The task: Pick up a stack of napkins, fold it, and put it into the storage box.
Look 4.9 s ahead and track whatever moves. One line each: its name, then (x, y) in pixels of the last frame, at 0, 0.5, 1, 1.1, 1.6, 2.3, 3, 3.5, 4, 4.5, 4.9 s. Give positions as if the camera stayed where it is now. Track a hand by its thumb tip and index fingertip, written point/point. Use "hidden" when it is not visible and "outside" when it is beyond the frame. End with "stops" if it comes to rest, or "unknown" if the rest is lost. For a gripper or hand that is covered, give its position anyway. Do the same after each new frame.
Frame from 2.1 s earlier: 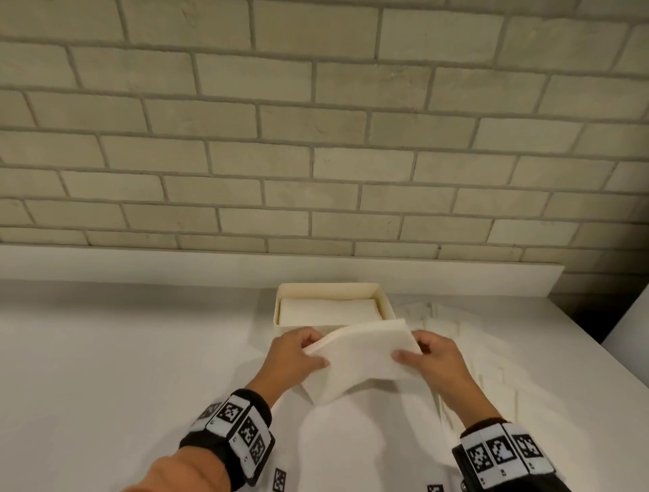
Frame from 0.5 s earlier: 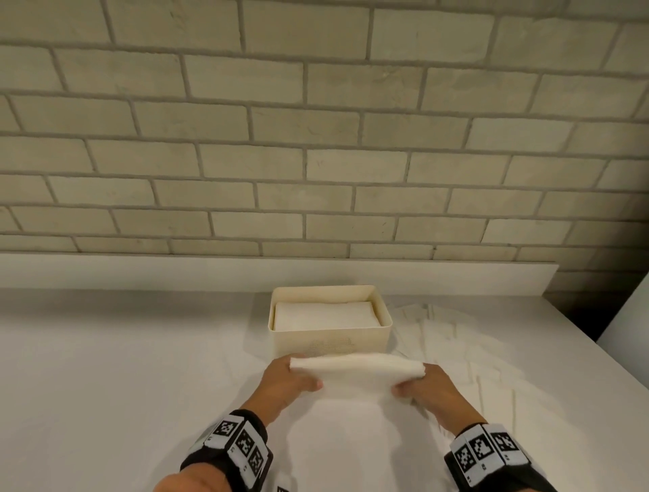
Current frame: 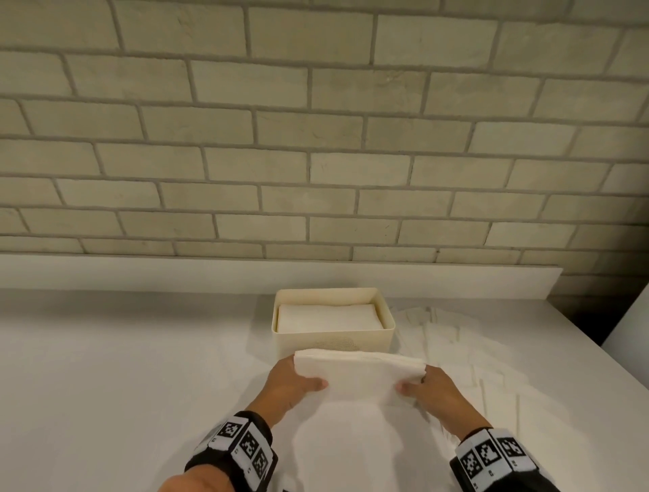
stack of white napkins: (359, 373) (337, 302) (334, 316) (336, 316) (338, 316) (332, 321) stops
stack of white napkins: hidden hidden hidden hidden hidden (524, 477) (537, 470) (515, 460) (519, 449) (501, 461) (507, 457)
left hand: (327, 383)/(318, 361) (302, 307)/(279, 287) (289, 308)/(290, 304) (290, 311)/(290, 309) (296, 309)/(296, 310) (481, 445)/(443, 421) (515, 469)/(466, 417) (501, 461)/(449, 420) (498, 456)/(490, 414) (478, 441)/(461, 435) (479, 456)/(480, 415)
right hand: (396, 388)/(398, 376) (381, 295)/(398, 268) (374, 309)/(373, 303) (376, 311)/(377, 303) (374, 308)/(378, 307) (551, 479)/(577, 485) (539, 474)/(586, 472) (528, 469)/(554, 471) (526, 441)/(538, 436) (510, 460)/(519, 446) (512, 446)/(513, 442)

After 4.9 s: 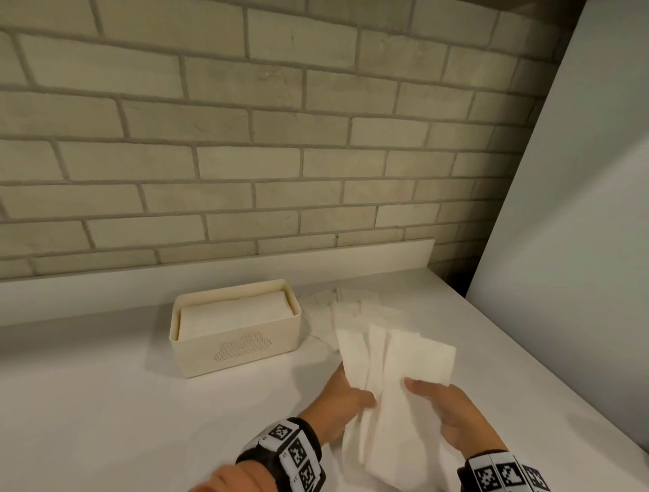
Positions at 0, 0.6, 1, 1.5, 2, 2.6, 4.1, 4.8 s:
stack of white napkins: (396, 398) (367, 395) (317, 362) (241, 269) (234, 287) (235, 290) (234, 264) (238, 293)
left hand: (375, 403)/(375, 370) (373, 359)/(372, 358) (315, 327)/(321, 326) (204, 294)/(195, 279) (210, 290)/(194, 276) (213, 292)/(198, 272) (218, 263)/(208, 250) (214, 301)/(207, 285)
right hand: (399, 388)/(402, 385) (356, 368)/(357, 355) (329, 405)/(319, 378) (276, 262)/(288, 249) (264, 293)/(271, 277) (273, 298)/(275, 277) (274, 286)/(278, 272) (272, 300)/(273, 285)

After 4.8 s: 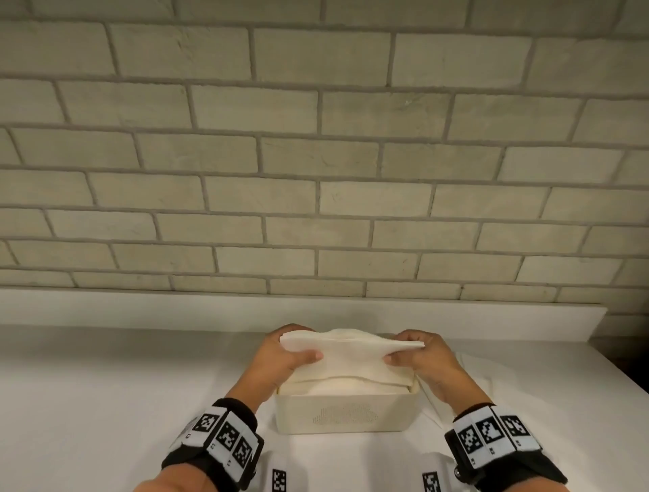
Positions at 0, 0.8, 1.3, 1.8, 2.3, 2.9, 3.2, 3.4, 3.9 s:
stack of white napkins: (351, 357) (348, 349) (343, 371) (347, 371) (345, 381) stops
stack of white napkins: hidden hidden hidden hidden outside outside outside outside (433, 446)
left hand: (321, 356)/(315, 335) (307, 337)/(286, 310) (297, 355)/(293, 350) (290, 361)/(289, 354) outside/(454, 470) outside outside/(534, 450) outside/(524, 446) (395, 367)/(397, 366)
right hand: (385, 365)/(388, 347) (385, 347)/(396, 320) (383, 354)/(379, 351) (399, 367)/(399, 351) outside/(578, 474) outside outside outside/(517, 464) (443, 408)/(437, 399)

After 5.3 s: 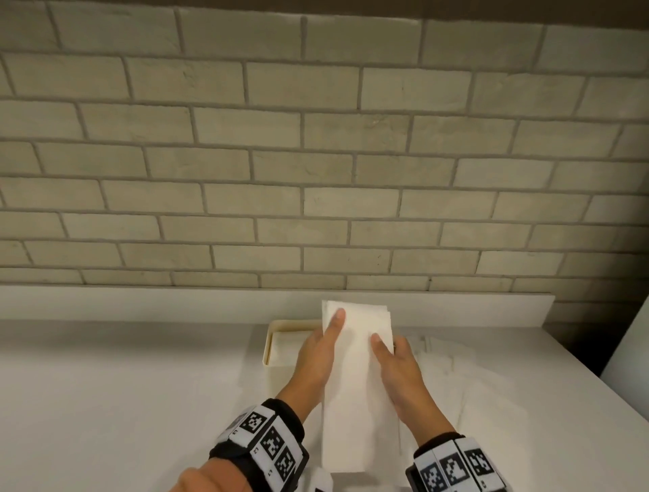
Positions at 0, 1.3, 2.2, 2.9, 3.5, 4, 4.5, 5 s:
stack of white napkins: (357, 383) (321, 329) (326, 305) (324, 323) (328, 322) (327, 327) (325, 344) (332, 343)
left hand: (347, 308)/(358, 324) (307, 326)/(301, 307) (326, 305)/(322, 291) (305, 326)/(295, 308) (306, 334)/(298, 316) (297, 329)/(289, 311) (290, 338)/(287, 330) (283, 341)/(287, 329)
right hand: (373, 332)/(374, 334) (339, 342)/(343, 321) (333, 290)/(337, 261) (347, 333)/(350, 318) (358, 333)/(361, 319) (360, 327)/(368, 311) (365, 337)/(359, 337) (377, 333)/(374, 327)

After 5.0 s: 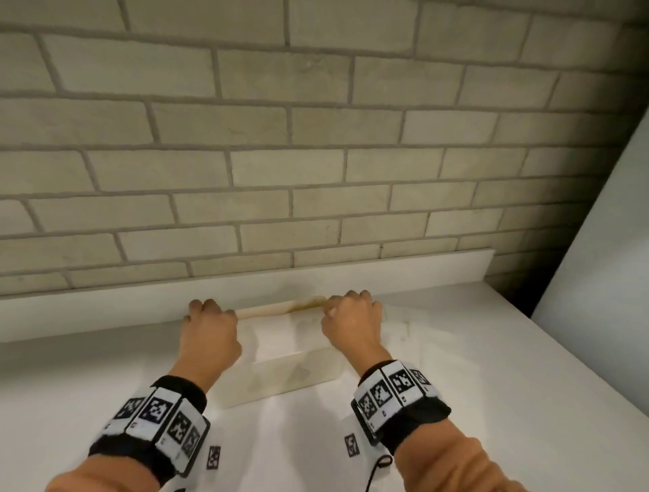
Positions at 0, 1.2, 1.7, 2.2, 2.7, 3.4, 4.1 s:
stack of white napkins: (281, 336) (268, 345) stops
stack of white napkins: hidden (442, 385) (414, 392) (407, 376) (343, 366) (276, 319) (280, 318)
left hand: (223, 340)/(228, 324) (427, 396)/(418, 373) (400, 389)/(390, 377) (397, 372)/(395, 352) (340, 310)/(351, 309) (252, 328)/(228, 298) (251, 322)/(235, 303)
right hand: (331, 314)/(327, 307) (442, 403)/(474, 386) (431, 381)/(456, 376) (419, 353)/(415, 345) (348, 314)/(349, 309) (303, 324)/(304, 298) (309, 321)/(313, 305)

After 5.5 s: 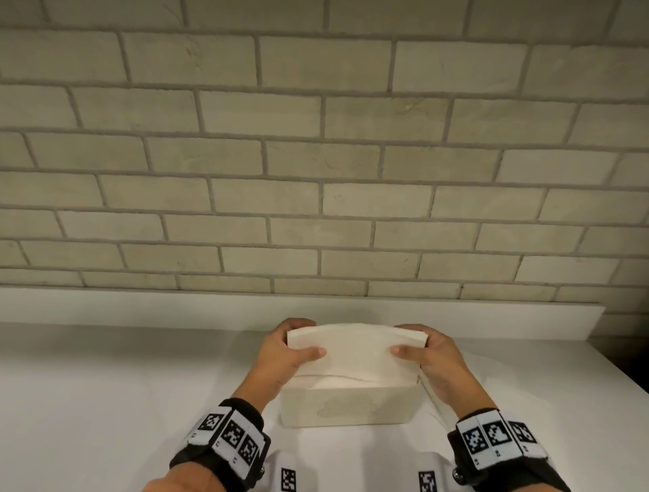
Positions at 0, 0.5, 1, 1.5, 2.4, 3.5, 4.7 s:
stack of white napkins: (355, 352) (356, 350) (350, 347) (350, 365) (318, 358) stops
stack of white napkins: hidden hidden hidden hidden (505, 444) (508, 434) (400, 399)
left hand: (326, 352)/(315, 328) (326, 354)/(315, 333) (312, 334)/(286, 304) (299, 357)/(299, 347) (493, 446)/(444, 421) (495, 443)/(500, 421) (393, 381)/(389, 369)
right hand: (389, 355)/(393, 334) (387, 363)/(391, 332) (394, 334)/(410, 303) (395, 355)/(391, 355) (518, 470)/(553, 459) (540, 419)/(549, 425) (407, 384)/(415, 371)

